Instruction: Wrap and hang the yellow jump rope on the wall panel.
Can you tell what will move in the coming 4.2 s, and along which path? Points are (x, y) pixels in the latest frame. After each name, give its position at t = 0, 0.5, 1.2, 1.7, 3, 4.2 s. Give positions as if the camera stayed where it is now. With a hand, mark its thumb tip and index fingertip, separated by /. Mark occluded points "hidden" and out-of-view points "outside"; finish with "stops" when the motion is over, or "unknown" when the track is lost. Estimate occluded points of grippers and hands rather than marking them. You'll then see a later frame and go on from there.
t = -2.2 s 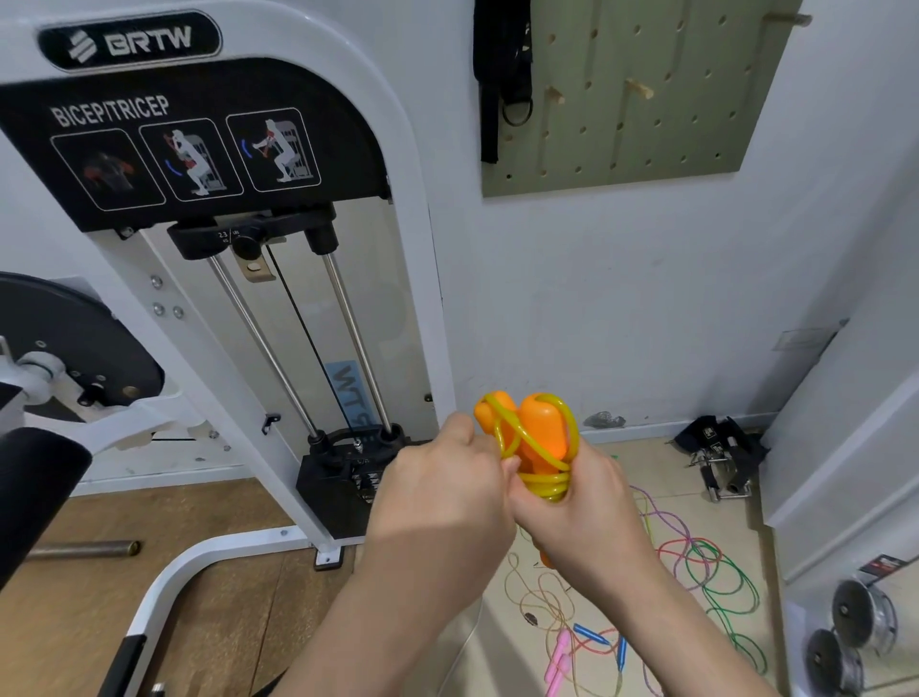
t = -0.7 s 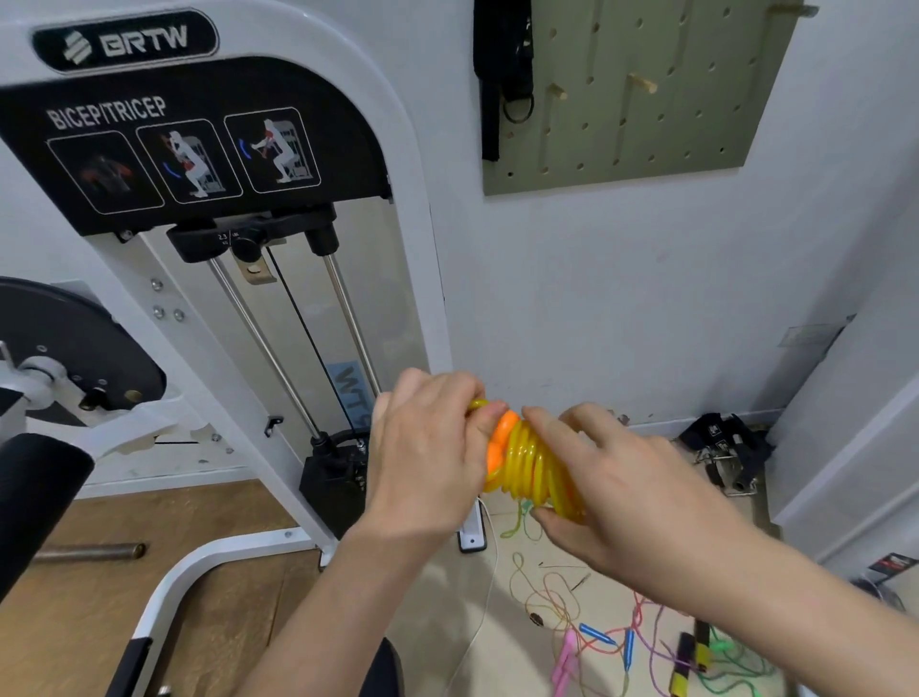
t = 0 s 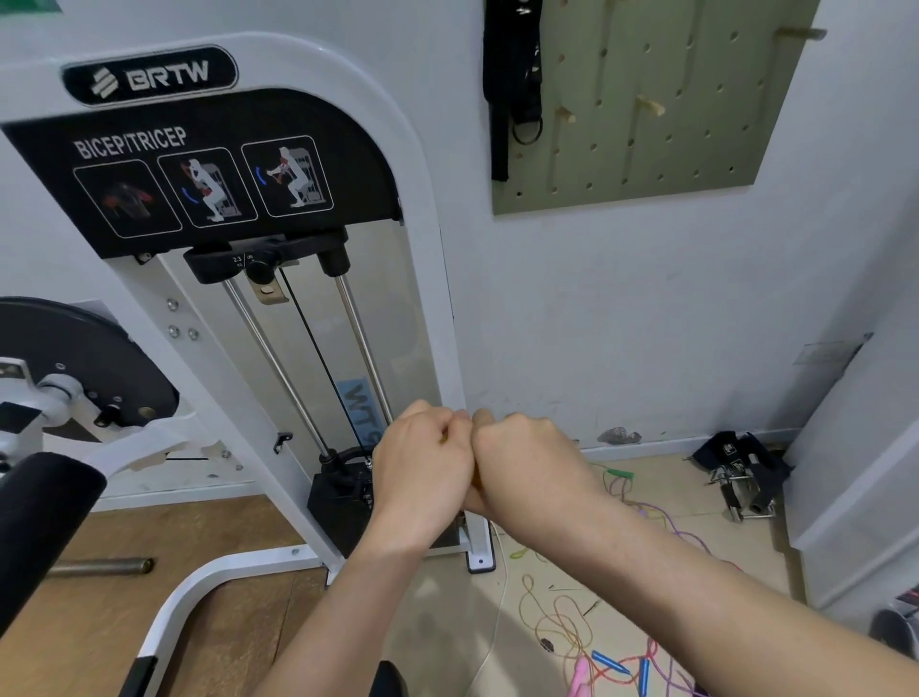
yellow jump rope with orange handles: (515, 464) (503, 408) (690, 284) (746, 214) outside outside
left hand: (454, 403)/(460, 456) (486, 326)/(487, 367) (640, 247)/(634, 236) (696, 166)/(712, 162) outside outside
right hand: (458, 450)/(468, 425) (468, 401)/(467, 357) (654, 273)/(694, 192) (713, 192)/(742, 141) outside outside

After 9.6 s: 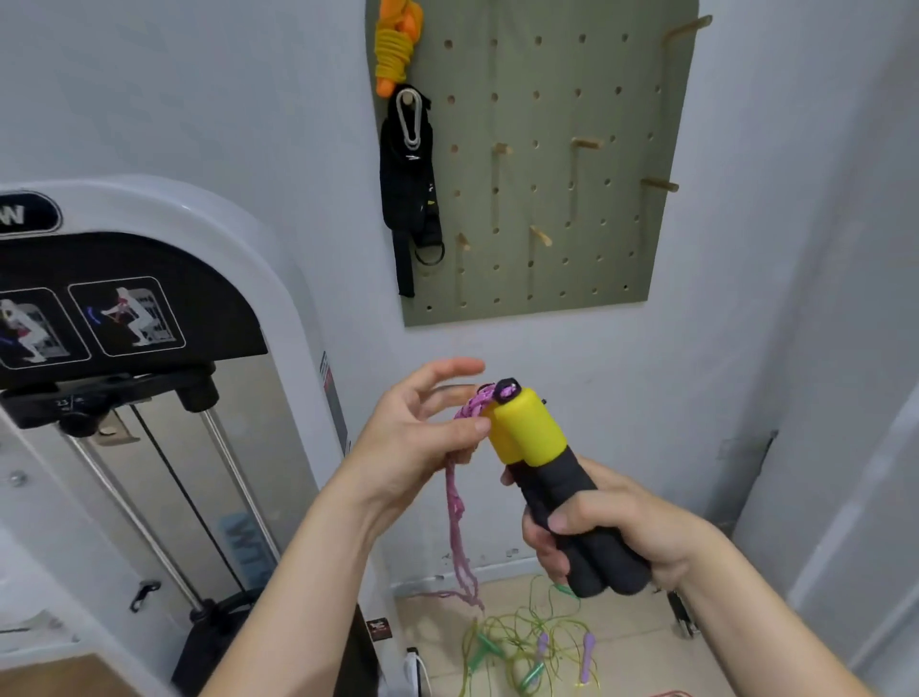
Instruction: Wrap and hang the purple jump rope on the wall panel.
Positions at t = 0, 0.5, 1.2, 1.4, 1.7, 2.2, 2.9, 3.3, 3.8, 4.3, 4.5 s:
purple jump rope with black and yellow handles: (557, 486) (522, 468) (561, 479) (563, 474) (585, 464) (548, 451) (534, 450) (559, 461) (530, 554) (513, 544) (573, 462)
left hand: (497, 434)/(490, 371) (473, 438)/(480, 365) (524, 527)/(529, 533) (527, 529)/(532, 531) (546, 546)/(558, 541) (514, 401)/(525, 392) (533, 407)/(519, 406) (497, 533)/(479, 495) (540, 552)/(514, 538) (515, 472)/(498, 475) (445, 460)/(417, 492)
right hand: (550, 532)/(505, 489) (488, 487)/(476, 463) (511, 484)/(526, 474) (513, 481)/(535, 470) (545, 477)/(566, 459) (523, 489)/(527, 458) (545, 490)/(556, 426) (593, 487)/(586, 448) (582, 512)/(555, 498) (578, 495)/(534, 475) (655, 467)/(610, 433)

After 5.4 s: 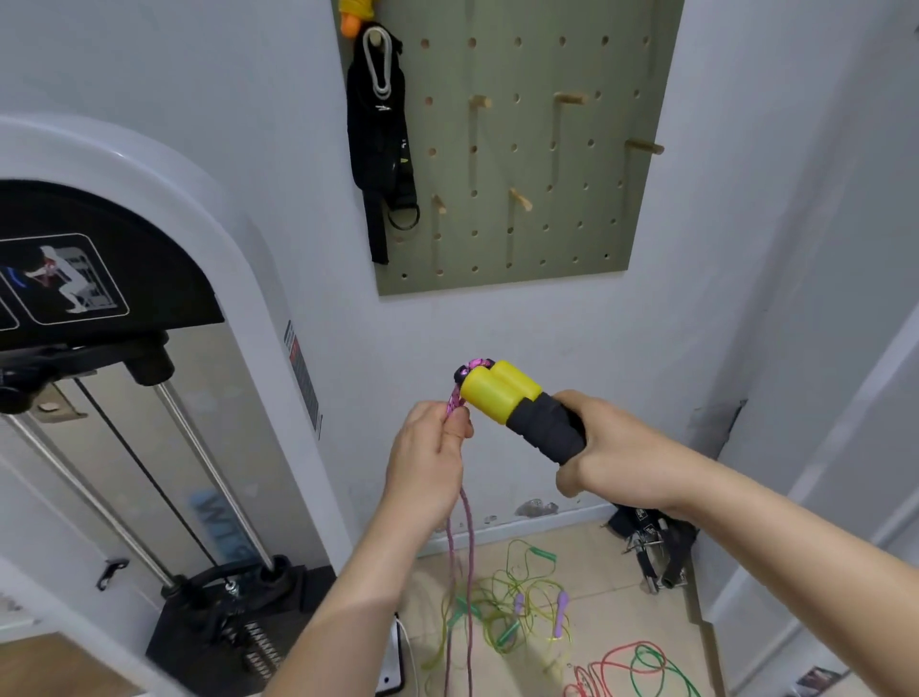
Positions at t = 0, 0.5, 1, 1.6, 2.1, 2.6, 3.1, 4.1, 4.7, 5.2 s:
purple jump rope with black and yellow handles: (531, 412) (521, 472) (510, 528) (522, 489) (518, 468) (501, 560) (503, 506) (498, 514) (469, 513) (488, 454)
left hand: (454, 408)/(469, 432) (473, 496)/(472, 504) (511, 569)/(484, 525) (470, 466)/(502, 485) (498, 497)/(500, 498) (495, 502)/(487, 480) (464, 449)/(472, 505) (512, 483)/(505, 462) (478, 443)/(466, 477) (454, 476)/(453, 485)
right hand: (555, 480)/(539, 433) (578, 502)/(539, 440) (556, 491)/(528, 477) (555, 521)/(520, 454) (597, 550)/(563, 484) (563, 510)/(541, 505) (555, 501)/(505, 448) (560, 507)/(535, 491) (538, 479)/(509, 439) (519, 480)/(517, 471)

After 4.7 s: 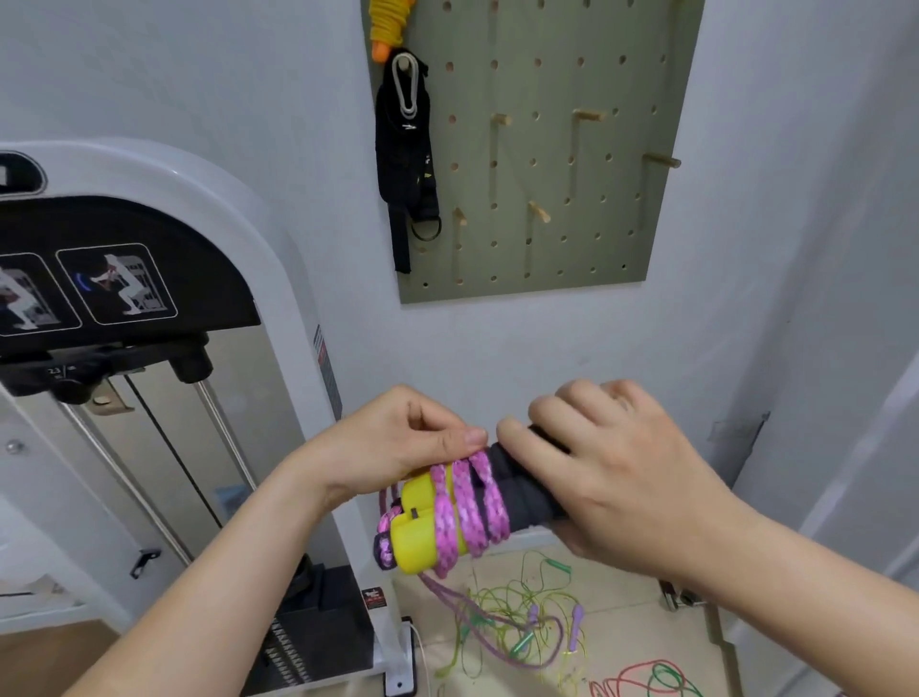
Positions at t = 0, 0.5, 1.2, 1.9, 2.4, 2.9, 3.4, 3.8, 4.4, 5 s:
purple jump rope with black and yellow handles: (485, 500) (504, 450) (497, 433) (466, 521) (467, 528) (497, 414) (498, 496) (490, 531) (462, 525) (505, 445)
left hand: (495, 435)/(483, 468) (472, 469)/(471, 478) (491, 484)/(475, 496) (479, 486)/(478, 481) (482, 460)/(458, 491) (478, 482)/(490, 460) (474, 507)/(451, 498) (483, 539)/(475, 514) (455, 495)/(445, 488) (464, 490)/(448, 517)
right hand: (550, 471)/(524, 434) (533, 475)/(531, 467) (528, 471)/(535, 447) (520, 463)/(512, 473) (509, 444)/(492, 429) (508, 463)/(515, 422) (538, 501)/(528, 485) (543, 496)/(530, 503) (515, 485)/(478, 472) (559, 485)/(529, 429)

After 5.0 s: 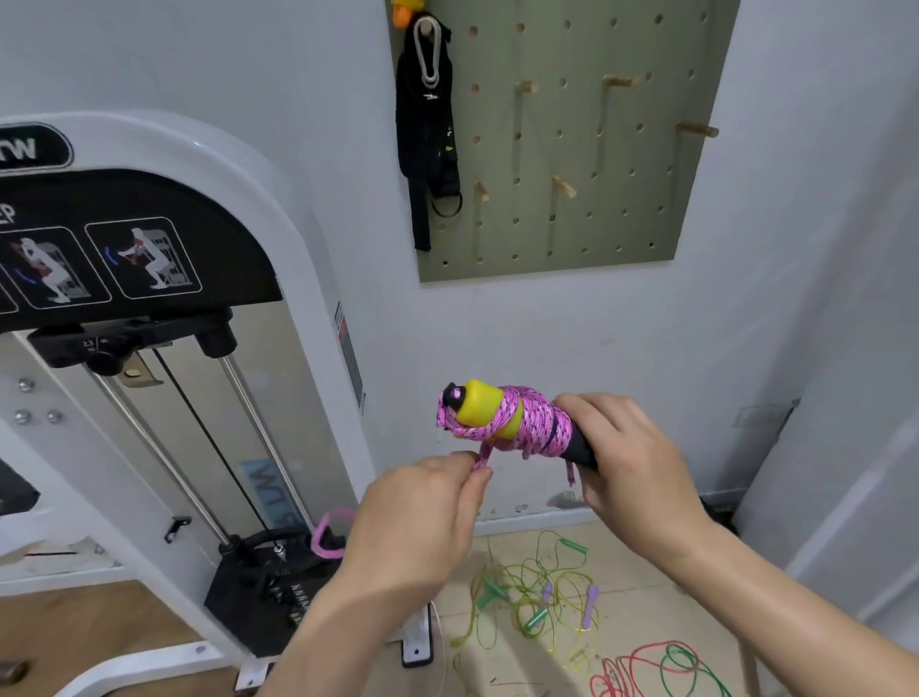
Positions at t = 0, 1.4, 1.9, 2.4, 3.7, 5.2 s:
purple jump rope with black and yellow handles: (527, 423) (514, 467) (498, 486) (525, 502) (522, 526) (523, 483)
left hand: (486, 466)/(469, 493) (448, 471)/(481, 419) (494, 472)/(491, 451) (444, 457)/(445, 410) (468, 455)/(483, 455) (474, 440)/(450, 392)
right hand: (582, 464)/(552, 406) (530, 505)/(508, 456) (480, 531)/(471, 407) (502, 497)/(487, 471) (515, 503)/(452, 476) (466, 514)/(493, 478)

